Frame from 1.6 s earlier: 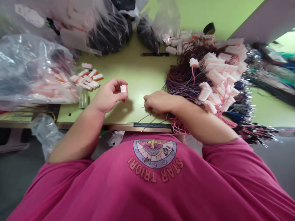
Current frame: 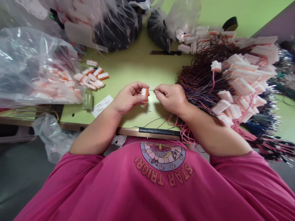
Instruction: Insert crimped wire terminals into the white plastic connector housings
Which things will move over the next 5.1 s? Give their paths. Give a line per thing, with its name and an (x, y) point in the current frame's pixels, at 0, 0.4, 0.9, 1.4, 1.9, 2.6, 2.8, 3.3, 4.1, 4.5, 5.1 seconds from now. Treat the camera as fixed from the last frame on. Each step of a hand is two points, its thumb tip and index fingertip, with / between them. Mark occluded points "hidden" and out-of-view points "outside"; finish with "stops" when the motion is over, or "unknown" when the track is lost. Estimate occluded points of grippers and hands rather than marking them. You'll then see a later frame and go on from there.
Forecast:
thin dark crimped wire: (152, 90) (152, 95) (151, 94) (154, 94) (152, 90) (153, 91) (153, 91) (153, 92) (155, 83) stops
left hand: (149, 99)/(147, 89) (151, 103)/(149, 94) (150, 100)/(148, 91) (153, 102)/(152, 96) (152, 99)/(150, 91) (154, 101)/(153, 92) (153, 99)/(152, 90) (154, 100)/(152, 93) (149, 93)/(147, 85) (150, 93)/(148, 86) (154, 98)/(151, 91)

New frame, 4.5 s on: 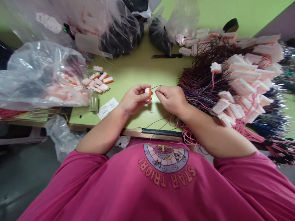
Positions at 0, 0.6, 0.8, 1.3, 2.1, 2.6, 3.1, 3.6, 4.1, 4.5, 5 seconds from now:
white and orange connector housing: (148, 95) (151, 97) (151, 98) (145, 92) (148, 96) (148, 97) (149, 98) (150, 100) (145, 94) (146, 95) (147, 97)
thin dark crimped wire: (157, 86) (156, 84) (155, 84) (155, 83) (158, 85) (159, 87) (159, 90) (160, 94) (155, 86) (156, 85) (158, 87)
thin dark crimped wire: hidden hidden hidden (153, 123) (153, 123) (153, 123) (153, 123) (153, 123) (141, 129) (148, 106) (152, 100)
left hand: (151, 95)/(149, 88) (156, 99)/(153, 93) (156, 100)/(153, 94) (148, 94)/(146, 87) (151, 99)/(150, 89) (152, 101)/(150, 91) (152, 100)/(151, 94) (155, 103)/(152, 97) (149, 96)/(146, 89) (150, 98)/(148, 89) (149, 99)/(149, 91)
right hand: (156, 92)/(156, 97) (156, 94)/(154, 95) (155, 95)/(155, 96) (154, 107)/(153, 110) (157, 99)/(154, 100) (159, 97)/(157, 99) (156, 100)/(158, 104) (155, 101)/(155, 103) (146, 121)/(147, 121) (149, 108)/(147, 107) (156, 98)/(154, 99)

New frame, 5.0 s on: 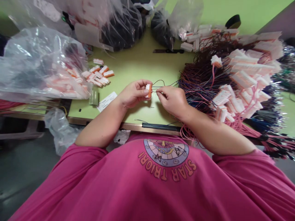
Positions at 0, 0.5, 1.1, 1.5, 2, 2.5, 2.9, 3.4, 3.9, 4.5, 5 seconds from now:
thin dark crimped wire: (159, 80) (160, 85) (160, 87) (156, 80) (159, 81) (160, 82) (161, 84) (161, 86) (161, 88) (160, 82) (162, 85)
thin dark crimped wire: (158, 87) (157, 86) (156, 86) (156, 86) (158, 87) hidden hidden hidden hidden (161, 87) (163, 90)
thin dark crimped wire: hidden hidden hidden (157, 90) hidden hidden hidden hidden hidden (161, 90) (162, 95)
thin dark crimped wire: (154, 92) (155, 93) (153, 95) (154, 97) hidden hidden hidden hidden hidden (160, 102) (160, 109)
left hand: (151, 92)/(150, 85) (152, 93)/(152, 90) (155, 97)/(153, 90) (148, 91)/(147, 83) (150, 97)/(151, 85) (152, 98)/(152, 86) (153, 99)/(152, 87) (153, 102)/(153, 90) (154, 101)/(153, 90) (148, 93)/(150, 84) (151, 99)/(152, 88)
right hand: (158, 93)/(155, 94) (158, 95)/(158, 99) (155, 97)/(155, 97) (142, 120)/(143, 118) (156, 97)/(155, 101) (157, 96)/(156, 100) (158, 95)/(155, 100) (156, 96)/(155, 101) (154, 96)/(153, 101) (165, 141)/(161, 134) (146, 119)/(143, 120)

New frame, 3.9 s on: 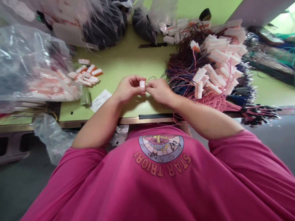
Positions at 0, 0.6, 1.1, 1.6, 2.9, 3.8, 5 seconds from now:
white and orange connector housing: (142, 86) (139, 80) (142, 83) (142, 83) (154, 68) stops
clear plastic bag of connectors: (37, 66) (37, 66) (37, 66) (37, 66) (28, 80) (25, 78) (29, 77)
small heap of white and orange connectors: (86, 74) (86, 74) (86, 74) (86, 74) (82, 73) hidden (67, 76)
left hand: (147, 90)/(144, 81) (140, 85)/(140, 76) (144, 89)/(143, 78) (145, 88)/(144, 77) (79, 99)/(69, 85) (74, 91)/(76, 93) (64, 87)/(65, 86)
right hand: (146, 87)/(146, 92) (163, 129)/(158, 124) (142, 108)/(139, 110) (151, 92)/(149, 94) (87, 85)/(76, 74) unknown

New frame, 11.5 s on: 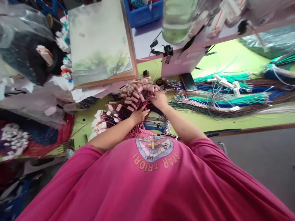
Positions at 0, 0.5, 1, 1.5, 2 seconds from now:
pink wire bundle with white connectors: (113, 126) (113, 126) (128, 128) (131, 130) (132, 132)
dark blue and brown wire bundle: (141, 101) (140, 102) (144, 103) (143, 112) (143, 111)
left hand: (145, 117)/(149, 115) (145, 113)/(146, 108) (147, 112)/(149, 101) (150, 130)/(154, 113) (151, 131)/(156, 112)
right hand: (148, 97)/(149, 95) (159, 114)/(157, 114) (165, 133)/(167, 127) (166, 129)/(165, 127) (156, 138)/(153, 135)

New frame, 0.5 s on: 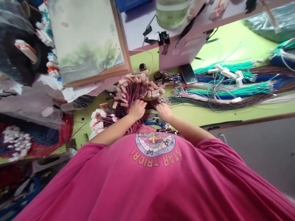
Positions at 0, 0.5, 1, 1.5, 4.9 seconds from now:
pink wire bundle with white connectors: (115, 125) (128, 125) (130, 127) (131, 130) (148, 116)
dark blue and brown wire bundle: (138, 98) (142, 99) (142, 108) (142, 108) (137, 114)
left hand: (144, 109)/(145, 104) (146, 108)/(147, 97) (150, 126)/(153, 109) (151, 127)/(155, 108) (140, 128)/(139, 112)
right hand: (158, 110)/(156, 110) (165, 128)/(167, 122) (166, 125)/(165, 122) (156, 134)/(153, 131) (152, 78)/(154, 78)

